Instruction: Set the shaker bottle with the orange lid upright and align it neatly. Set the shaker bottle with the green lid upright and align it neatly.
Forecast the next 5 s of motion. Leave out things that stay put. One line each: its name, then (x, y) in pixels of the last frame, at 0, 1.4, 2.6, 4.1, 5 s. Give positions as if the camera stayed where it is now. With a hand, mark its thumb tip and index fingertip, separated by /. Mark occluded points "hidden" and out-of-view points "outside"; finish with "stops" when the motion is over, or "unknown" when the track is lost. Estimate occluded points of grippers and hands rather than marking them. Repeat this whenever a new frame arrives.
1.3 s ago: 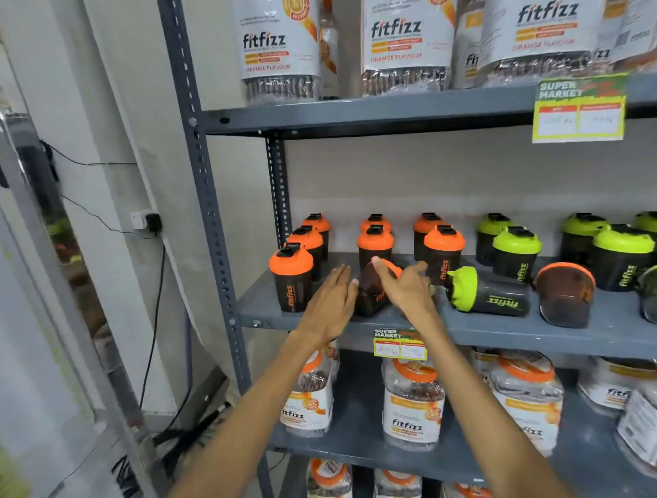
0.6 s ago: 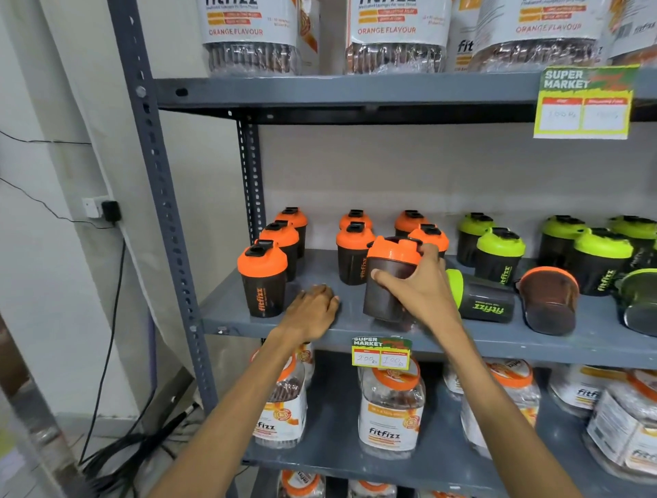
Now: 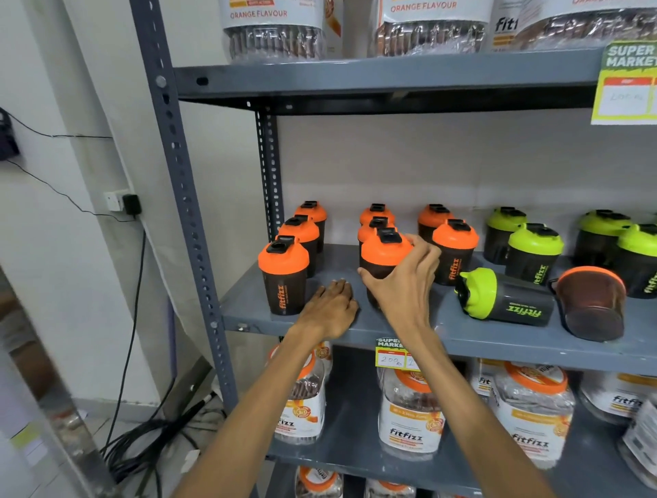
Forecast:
green-lidded shaker bottle: (505, 298) (495, 295) (530, 280) stops
orange-lidded brownish shaker bottle: (590, 303) (590, 303) (591, 303) (466, 276) (466, 281)
left hand: (354, 300)/(346, 281) (358, 300)/(352, 288) (360, 300)/(353, 284) (357, 300)/(352, 297) outside
right hand: (360, 272)/(409, 238) (506, 312)/(475, 264) (604, 238)/(651, 263) (435, 287)/(501, 263) outside

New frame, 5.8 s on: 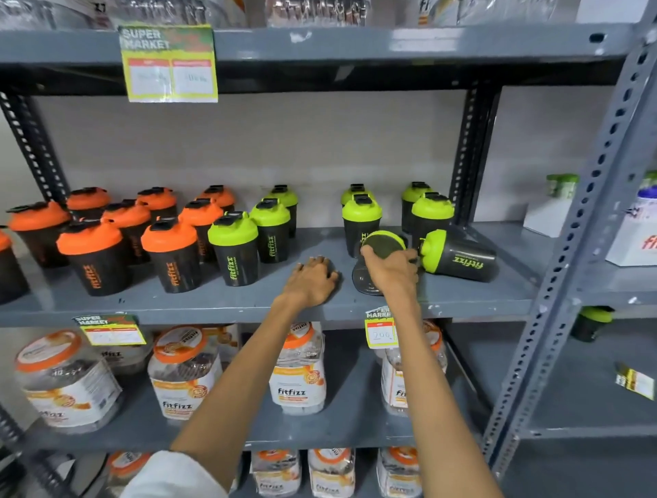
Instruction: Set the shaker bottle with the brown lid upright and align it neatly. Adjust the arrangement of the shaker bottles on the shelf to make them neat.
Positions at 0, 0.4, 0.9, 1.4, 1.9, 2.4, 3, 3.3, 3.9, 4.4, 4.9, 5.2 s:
green-lidded shaker bottle: (378, 261) (380, 248) (369, 247) (369, 249) (369, 249) (369, 249) (369, 249) (368, 245) (367, 245) (363, 248) (367, 250) (374, 252)
green-lidded shaker bottle: (459, 257) (459, 257) (459, 257) (453, 260) (449, 256) (439, 246) (443, 247) (441, 243) (447, 244) (449, 246) stops
left hand: (337, 272)/(328, 276) (337, 272)/(329, 274) (334, 271)/(327, 268) (334, 270)/(328, 267) (337, 271)/(329, 264) (336, 271)/(329, 264) (337, 258)/(310, 243) (408, 249)/(346, 247) (394, 262)/(361, 251) (395, 264)/(360, 250) (403, 269)/(341, 253) (328, 281)/(299, 258)
right hand: (364, 246)/(411, 256) (358, 260)/(404, 232) (339, 259)/(395, 239) (440, 273)/(445, 223) (448, 281)/(453, 232) (434, 254)/(452, 235) (441, 269)/(489, 241) (424, 265)/(476, 240) (432, 265)/(471, 244) (431, 269)/(475, 248) (432, 281)/(484, 252) (374, 297)/(388, 275)

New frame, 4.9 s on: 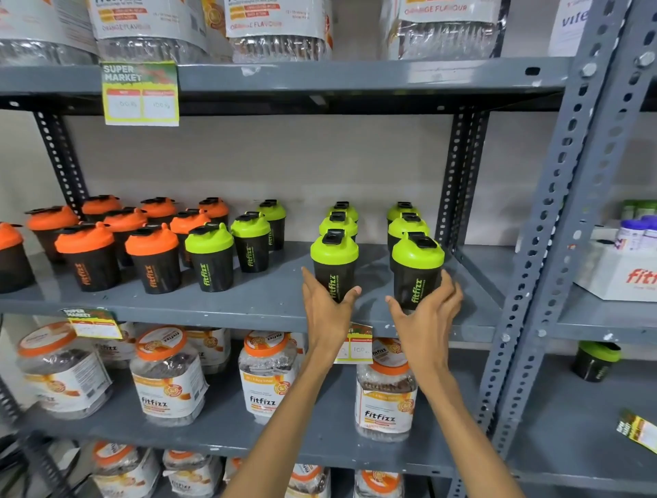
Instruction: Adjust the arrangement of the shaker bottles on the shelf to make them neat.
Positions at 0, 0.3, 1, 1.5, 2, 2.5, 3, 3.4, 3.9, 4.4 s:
green-lidded shaker bottle: (211, 257) (211, 257) (210, 253) (213, 251) (226, 261) (226, 261) stops
orange-lidded shaker bottle: (10, 259) (10, 259) (10, 259) (10, 259) (10, 259) (10, 259) (10, 259) (10, 259) (10, 259) (29, 254)
left hand: (358, 285)/(303, 266) (275, 292)/(252, 269) (170, 275)/(122, 259) (163, 278)/(139, 259) (171, 283)/(149, 261) (167, 285)/(146, 260) (166, 286)/(147, 262) (138, 291)/(109, 266) outside (14, 277)/outside
right hand: (388, 300)/(442, 275) (319, 311)/(334, 290) (182, 275)/(235, 257) (189, 275)/(226, 258) (202, 283)/(237, 268) (202, 286)/(235, 271) (208, 288)/(242, 271) (185, 301)/(218, 278) (42, 293)/(76, 267) (56, 280)/(98, 264)

